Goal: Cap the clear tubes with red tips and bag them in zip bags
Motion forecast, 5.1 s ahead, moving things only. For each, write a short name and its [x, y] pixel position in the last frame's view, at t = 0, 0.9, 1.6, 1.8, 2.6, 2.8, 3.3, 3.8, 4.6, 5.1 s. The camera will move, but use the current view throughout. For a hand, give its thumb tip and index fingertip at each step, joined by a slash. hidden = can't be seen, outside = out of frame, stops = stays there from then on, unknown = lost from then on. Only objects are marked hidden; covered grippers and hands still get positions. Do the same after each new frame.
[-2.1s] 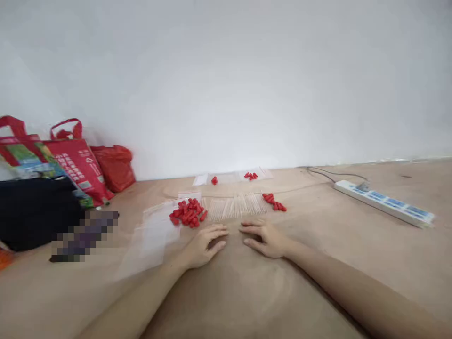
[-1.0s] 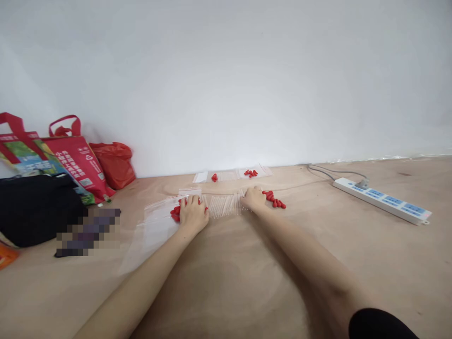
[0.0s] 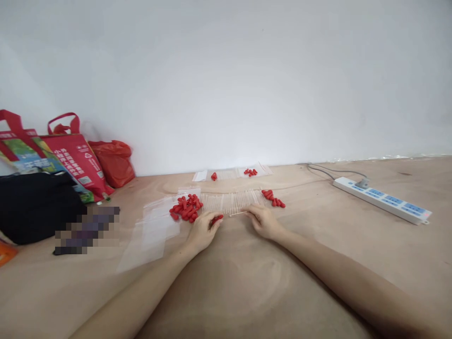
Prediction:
red rubber tip: [218, 218] [217, 216] [223, 227] [222, 227] [226, 228] [225, 225] [265, 194] [257, 191] stops
clear tube: [237, 215] [229, 217] [235, 226] [234, 225] [235, 227] [236, 226] [270, 202] [260, 203] stops
left hand: [220, 219]/[222, 216] [220, 219]/[222, 220] [226, 229]/[228, 232] [226, 229]/[227, 232] [229, 231]/[230, 233] [227, 228]/[229, 221] [223, 226]/[226, 223] [223, 226]/[226, 225] [221, 205]/[218, 206] [222, 199]/[218, 201]
right hand: [247, 212]/[240, 212] [240, 224]/[235, 224] [244, 226]/[241, 229] [243, 226]/[243, 232] [240, 226]/[240, 237] [241, 227]/[244, 234] [270, 196]/[270, 197] [264, 196]/[265, 194] [261, 185]/[260, 185] [253, 206]/[252, 202]

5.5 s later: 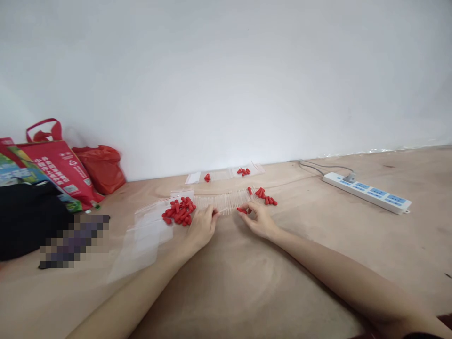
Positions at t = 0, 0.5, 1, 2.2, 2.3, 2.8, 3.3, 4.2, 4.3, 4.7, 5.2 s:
red rubber tip: [242, 210] [233, 224] [233, 226] [234, 233] [234, 233] [234, 216] [256, 181] [255, 190] stops
clear tube: [224, 212] [221, 224] [223, 228] [223, 234] [223, 234] [222, 223] [256, 195] [256, 202] stops
left hand: [217, 213]/[217, 216] [216, 227]/[221, 227] [218, 231]/[225, 229] [221, 235]/[228, 237] [221, 235]/[227, 237] [220, 228]/[222, 219] [220, 230]/[222, 225] [216, 212]/[215, 211] [221, 206]/[219, 205] [228, 199]/[221, 199] [222, 197]/[221, 198]
right hand: [240, 214]/[239, 214] [230, 228]/[228, 227] [231, 230]/[228, 233] [229, 237]/[228, 237] [229, 238]/[228, 238] [230, 218]/[231, 213] [252, 183]/[253, 183] [256, 189]/[260, 191] [255, 191]/[259, 192] [255, 189]/[259, 191] [253, 188]/[251, 190]

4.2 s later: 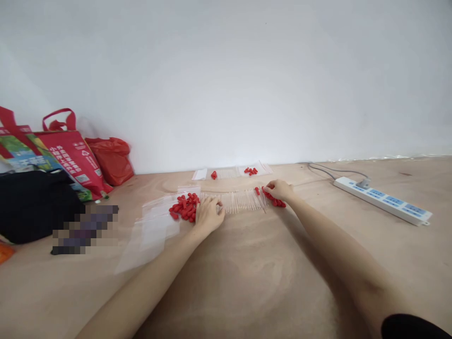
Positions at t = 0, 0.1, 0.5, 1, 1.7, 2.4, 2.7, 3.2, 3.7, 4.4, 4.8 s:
red rubber tip: hidden hidden [269, 188] [261, 188] [240, 220] [241, 226] [241, 230] [240, 231] [260, 178] [261, 189] [261, 189]
clear tube: hidden hidden hidden [233, 192] [228, 221] [230, 227] [231, 230] [230, 232] [258, 194] [261, 202] [261, 202]
left hand: [222, 209]/[221, 209] [227, 204]/[225, 203] [234, 197]/[228, 197] [229, 195]/[228, 196] [224, 223]/[225, 227] [226, 229]/[231, 229] [227, 231]/[232, 233] [227, 231]/[233, 234] [226, 225]/[230, 218] [229, 229]/[231, 227] [224, 209]/[222, 210]
right hand: [264, 189]/[267, 191] [262, 190]/[266, 192] [263, 189]/[266, 191] [262, 188]/[259, 189] [239, 224]/[235, 223] [237, 228]/[235, 231] [238, 234]/[235, 235] [235, 233]/[232, 233] [254, 185]/[253, 180] [265, 185]/[267, 184] [267, 192]/[270, 193]

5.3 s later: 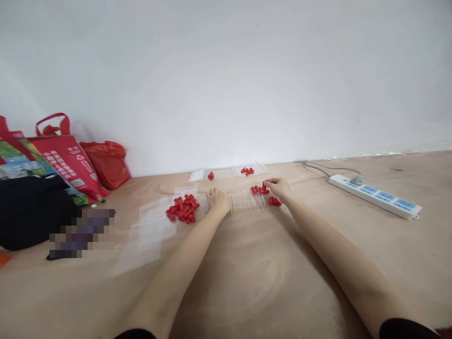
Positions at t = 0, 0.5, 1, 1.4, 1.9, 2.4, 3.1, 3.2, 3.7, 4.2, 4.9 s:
red rubber tip: [265, 184] [261, 180] [238, 219] [238, 221] [239, 226] [239, 231] [240, 206] [248, 190] [263, 190] stops
clear tube: hidden [223, 194] [225, 220] [227, 222] [228, 227] [229, 230] [230, 218] [239, 212] [263, 201] hidden hidden
left hand: [226, 200]/[224, 197] [220, 197]/[220, 201] [218, 223]/[224, 223] [218, 226]/[227, 223] [218, 229]/[230, 226] [222, 231]/[232, 232] [228, 233]/[233, 219] [226, 230]/[231, 218] [227, 232]/[230, 227] [225, 209]/[223, 209] [230, 197]/[229, 199]
right hand: [265, 184]/[264, 185] [259, 181]/[257, 180] [237, 222]/[233, 223] [234, 225]/[233, 227] [237, 228]/[233, 231] [235, 235]/[233, 235] [234, 212]/[234, 203] [245, 196]/[244, 187] [262, 189]/[264, 183] [252, 199]/[253, 198] [254, 204]/[254, 204]

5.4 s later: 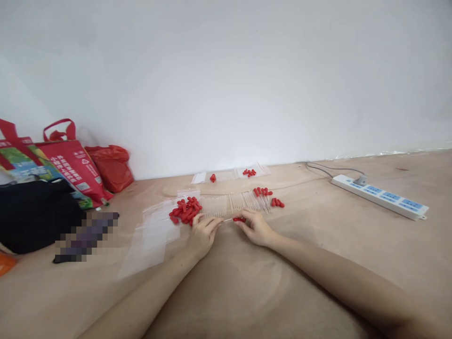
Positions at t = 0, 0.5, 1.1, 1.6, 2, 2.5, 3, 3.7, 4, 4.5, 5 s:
red rubber tip: [239, 218] [239, 222] [240, 226] [240, 230] [239, 232] [249, 197] [260, 185] [261, 190] stops
clear tube: [227, 220] [229, 222] [231, 228] [231, 231] [231, 232] [241, 216] [263, 198] [263, 202] hidden hidden hidden
red rubber tip: [270, 193] [270, 193] [270, 193] [270, 193] [270, 193] [270, 193] [272, 192] [273, 190] [274, 188] [275, 191] [249, 206]
left hand: [218, 224]/[226, 223] [219, 226]/[230, 222] [219, 230]/[233, 228] [222, 232]/[232, 231] [224, 233]/[232, 235] [228, 229]/[230, 213] [229, 230]/[232, 227] [223, 228]/[225, 228] [227, 209]/[226, 207] [231, 203]/[229, 200] [220, 214]/[222, 215]
right hand: [238, 222]/[233, 221] [237, 225]/[233, 226] [238, 229]/[236, 231] [238, 233]/[235, 232] [235, 236]/[234, 236] [246, 201]/[244, 194] [259, 189]/[259, 185] [272, 194]/[270, 195] [273, 191]/[272, 191] [265, 191]/[267, 192] [248, 210]/[246, 208]

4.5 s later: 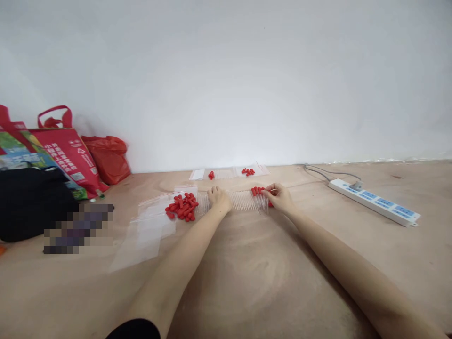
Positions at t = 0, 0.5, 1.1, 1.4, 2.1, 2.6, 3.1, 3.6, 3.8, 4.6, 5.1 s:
red rubber tip: [272, 191] [246, 205] [235, 218] [236, 218] [237, 224] [236, 229] [253, 191] [261, 185] [263, 186] [267, 193] [267, 193]
clear tube: hidden [223, 209] [223, 218] [225, 218] [227, 224] [227, 228] [239, 204] [263, 199] [265, 200] [266, 205] [266, 205]
left hand: [228, 201]/[225, 198] [216, 211]/[218, 213] [215, 220]/[220, 222] [214, 223]/[224, 219] [218, 226]/[227, 224] [221, 228]/[227, 231] [223, 227]/[223, 209] [223, 230]/[226, 220] [223, 230]/[225, 222] [222, 203]/[221, 203] [221, 200]/[222, 199]
right hand: [263, 191]/[264, 192] [245, 209]/[242, 207] [235, 222]/[232, 221] [234, 223]/[229, 219] [234, 227]/[232, 228] [231, 233]/[230, 232] [251, 189]/[249, 186] [255, 187]/[257, 187] [257, 188]/[260, 185] [274, 204]/[277, 201] [275, 206]/[278, 205]

